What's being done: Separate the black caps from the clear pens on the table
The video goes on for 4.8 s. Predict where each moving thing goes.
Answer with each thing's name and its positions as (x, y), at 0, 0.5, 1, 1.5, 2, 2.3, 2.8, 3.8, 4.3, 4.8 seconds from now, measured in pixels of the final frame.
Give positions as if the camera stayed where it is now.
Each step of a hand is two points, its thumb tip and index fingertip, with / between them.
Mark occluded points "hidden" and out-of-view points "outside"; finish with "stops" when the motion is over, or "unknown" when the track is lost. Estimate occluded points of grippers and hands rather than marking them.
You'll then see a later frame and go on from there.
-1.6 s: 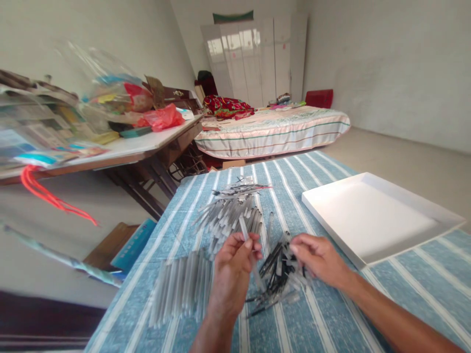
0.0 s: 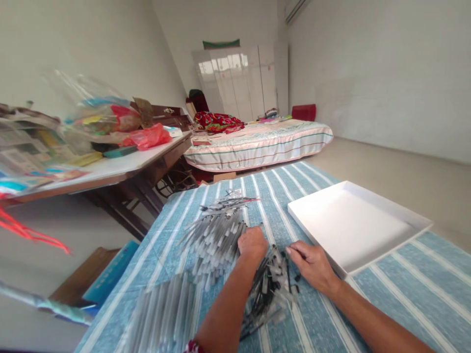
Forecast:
clear pen barrel: hidden (271, 296) (271, 304) (271, 304) (271, 304) (271, 305) (270, 302) (242, 264) (130, 259) hidden
left hand: (267, 233)/(267, 239) (265, 312)/(271, 310) (265, 316)/(268, 324) (265, 315)/(268, 325) (265, 314)/(268, 322) (265, 314)/(268, 324) (265, 315)/(266, 330) (243, 255)/(241, 259) (142, 256)/(144, 263) (187, 276)/(185, 277)
right hand: (289, 250)/(292, 261) (276, 275)/(293, 298) (277, 288)/(288, 303) (277, 293)/(281, 292) (277, 290)/(283, 295) (277, 289)/(287, 300) (280, 278)/(279, 274) (247, 306)/(259, 331) (241, 326)/(261, 346) (276, 258)/(284, 267)

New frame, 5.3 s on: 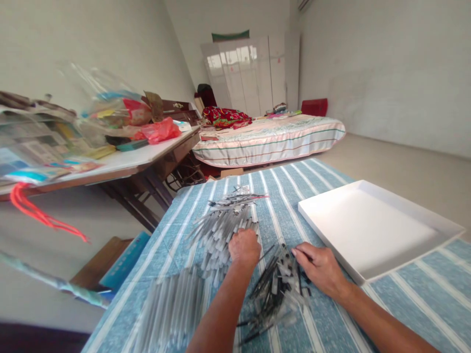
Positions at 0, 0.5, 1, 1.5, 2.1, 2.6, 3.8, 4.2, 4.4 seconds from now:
clear pen barrel: hidden (279, 287) (278, 290) (277, 290) (278, 290) (278, 287) (249, 262) (148, 247) hidden
left hand: (252, 240)/(258, 243) (269, 299)/(278, 300) (268, 301)/(273, 311) (268, 304)/(275, 313) (267, 302)/(274, 311) (267, 304)/(269, 317) (256, 251)/(250, 255) (159, 250)/(156, 256) (181, 289)/(178, 303)
right hand: (295, 252)/(297, 263) (289, 263)/(304, 285) (288, 272)/(295, 284) (288, 271)/(300, 287) (287, 275)/(295, 287) (291, 266)/(291, 267) (262, 289)/(273, 320) (280, 310)/(296, 328) (293, 274)/(299, 279)

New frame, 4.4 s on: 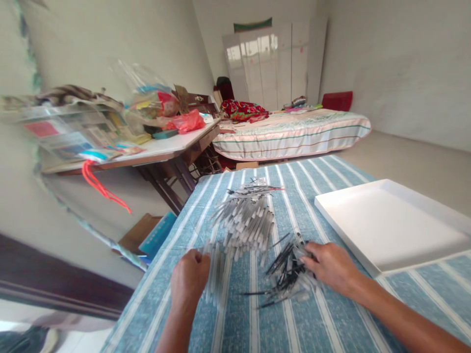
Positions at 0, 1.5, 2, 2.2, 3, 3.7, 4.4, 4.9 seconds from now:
clear pen barrel: hidden hidden (294, 260) (296, 263) (297, 265) (293, 268) stops
left hand: (207, 255)/(204, 265) (265, 257)/(265, 258) (278, 279)/(283, 285) (278, 285)/(283, 291) (286, 279)/(291, 289) stops
right hand: (305, 255)/(310, 260) (312, 248)/(308, 251) (311, 238)/(321, 260) (312, 239)/(321, 258) (310, 256)/(313, 272) (307, 258)/(309, 265) (305, 258)/(310, 267) (305, 254)/(316, 270)

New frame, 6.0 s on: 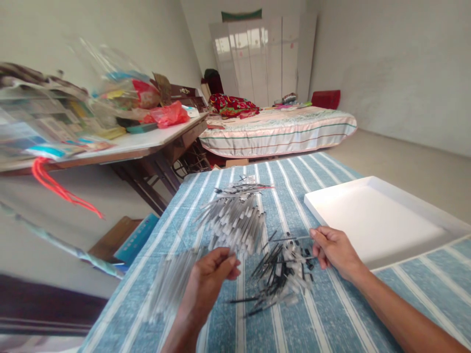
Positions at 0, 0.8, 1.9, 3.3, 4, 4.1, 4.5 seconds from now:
clear pen barrel: (232, 259) (153, 215) hidden hidden hidden hidden hidden
left hand: (237, 258)/(238, 260) (175, 217)/(184, 225) unknown
right hand: (311, 229)/(315, 243) (269, 303)/(286, 317) (305, 238)/(305, 246) (295, 264)/(306, 280) (294, 268)/(300, 275) (293, 271)/(294, 270) (293, 268)/(301, 277)

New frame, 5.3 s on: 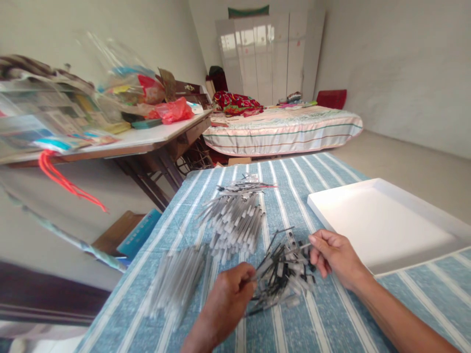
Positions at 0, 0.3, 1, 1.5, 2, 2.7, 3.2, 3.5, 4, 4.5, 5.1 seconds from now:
clear pen barrel: (259, 273) (246, 280) (254, 243) hidden hidden hidden hidden hidden hidden hidden hidden
left hand: (257, 285)/(257, 292) (247, 280)/(249, 274) (259, 231)/(253, 235) (195, 265)/(193, 274) (244, 245)/(246, 247) (271, 230)/(272, 233) (282, 292)/(290, 295) (283, 291)/(287, 303) stops
right hand: (307, 239)/(313, 254) (310, 234)/(316, 251) (264, 279)/(273, 310) (290, 260)/(292, 263) (304, 244)/(303, 251) (308, 241)/(307, 248) (298, 259)/(315, 282) (298, 268)/(305, 281) (299, 268)/(302, 275) stops

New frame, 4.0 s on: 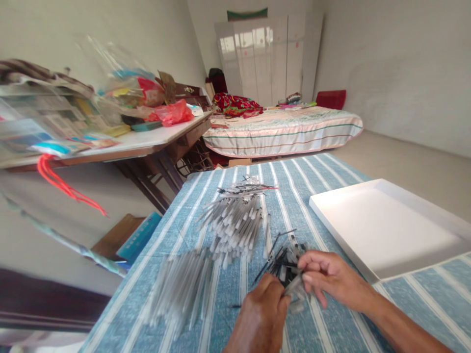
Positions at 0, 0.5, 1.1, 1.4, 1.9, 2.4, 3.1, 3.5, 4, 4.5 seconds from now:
clear pen barrel: (291, 286) (292, 285) (293, 285) (291, 282) (271, 281) (257, 255) (200, 235) hidden hidden hidden
left hand: (287, 296)/(290, 309) (286, 296)/(291, 309) (286, 296)/(289, 309) (283, 293)/(287, 306) (266, 288)/(266, 300) (263, 246)/(261, 247) (203, 234)/(199, 242) (215, 261)/(211, 259) (269, 229)/(271, 229) (286, 295)/(290, 305)
right hand: (302, 273)/(306, 280) (302, 272)/(307, 280) (302, 273)/(307, 280) (303, 261)/(303, 260) (311, 245)/(315, 260) (305, 259)/(304, 264) (288, 306)/(305, 321) (298, 261)/(300, 260) (310, 252)/(308, 258) (303, 269)/(318, 290)

